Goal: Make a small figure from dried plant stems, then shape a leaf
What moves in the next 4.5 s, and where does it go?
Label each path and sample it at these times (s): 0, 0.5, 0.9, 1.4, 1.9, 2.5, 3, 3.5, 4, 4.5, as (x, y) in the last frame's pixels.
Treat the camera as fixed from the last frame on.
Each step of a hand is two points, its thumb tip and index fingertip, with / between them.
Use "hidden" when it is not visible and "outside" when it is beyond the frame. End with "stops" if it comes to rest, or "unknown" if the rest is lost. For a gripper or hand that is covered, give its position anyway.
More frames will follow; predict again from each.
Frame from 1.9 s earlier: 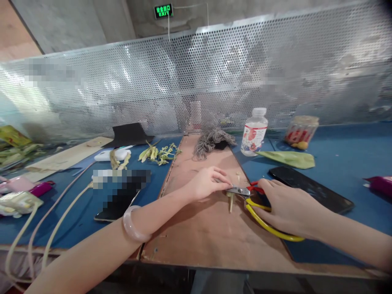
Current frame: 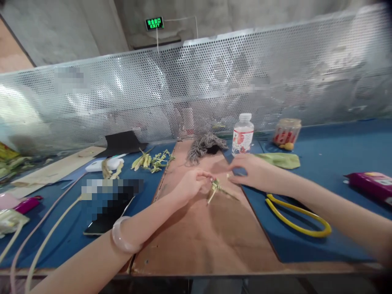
small woven plant stem figure: (216, 186) (217, 178) (221, 170) (221, 173) stops
left hand: (212, 181)/(216, 181) (215, 175)/(215, 175) (212, 170)/(214, 178) (222, 183)/(219, 181) (217, 176)/(220, 180) (221, 179)/(220, 182) (219, 180)/(224, 187) (220, 180)/(214, 182) (216, 179)/(215, 178) (217, 176)/(219, 178)
right hand: (232, 176)/(230, 175) (216, 176)/(212, 175) (223, 172)/(220, 169) (223, 175)/(221, 172) stops

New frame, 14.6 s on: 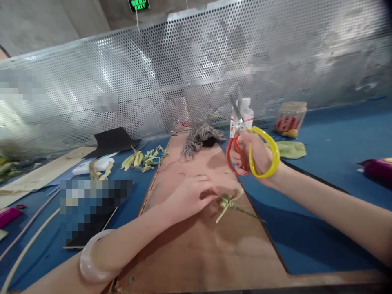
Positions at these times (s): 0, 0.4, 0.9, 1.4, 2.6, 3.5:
scissors with red and yellow handles: (247, 140) (245, 147) (243, 149) stops
small woven plant stem figure: (228, 203) (227, 203) (228, 204) (225, 204) (222, 204) (221, 205)
left hand: (218, 197)/(219, 199) (216, 199)/(220, 197) (220, 198)/(224, 198) (218, 204)/(219, 209) (213, 204)/(217, 208) (215, 211)/(218, 210)
right hand: (237, 131)/(241, 150) (235, 136)/(240, 156) (233, 138)/(239, 158) (233, 137)/(237, 154) (233, 136)/(238, 160) (233, 139)/(238, 159)

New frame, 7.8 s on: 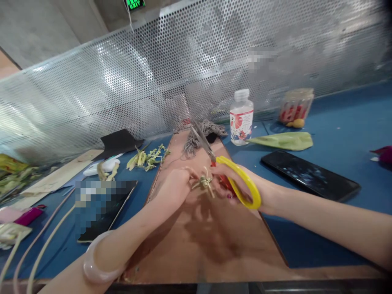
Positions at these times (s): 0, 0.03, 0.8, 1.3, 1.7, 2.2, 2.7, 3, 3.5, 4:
scissors with red and yellow handles: (225, 171) (226, 175) (221, 204) (220, 203) (220, 202) (219, 199) stops
small woven plant stem figure: (205, 182) (203, 181) (193, 166) (193, 164) (195, 165) (200, 165) stops
left hand: (194, 179)/(199, 181) (193, 179)/(198, 180) (178, 162)/(183, 163) (181, 163)/(186, 165) (181, 164)/(188, 165) (188, 165)/(193, 167) stops
right hand: (209, 172)/(217, 180) (209, 171)/(217, 184) (206, 190)/(210, 216) (206, 192)/(211, 215) (205, 191)/(209, 213) (206, 188)/(210, 210) (207, 187)/(214, 209) (207, 187)/(213, 210) (206, 186)/(215, 207) (205, 187)/(215, 207)

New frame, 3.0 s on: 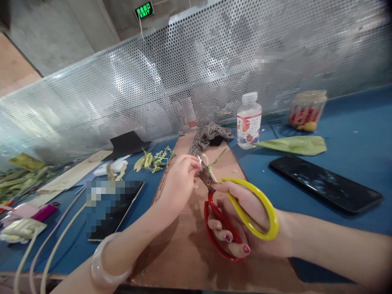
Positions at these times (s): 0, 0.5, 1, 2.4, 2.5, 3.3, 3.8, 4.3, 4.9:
small woven plant stem figure: (209, 167) (209, 167) (209, 167) (208, 164) (208, 164) (206, 162) stops

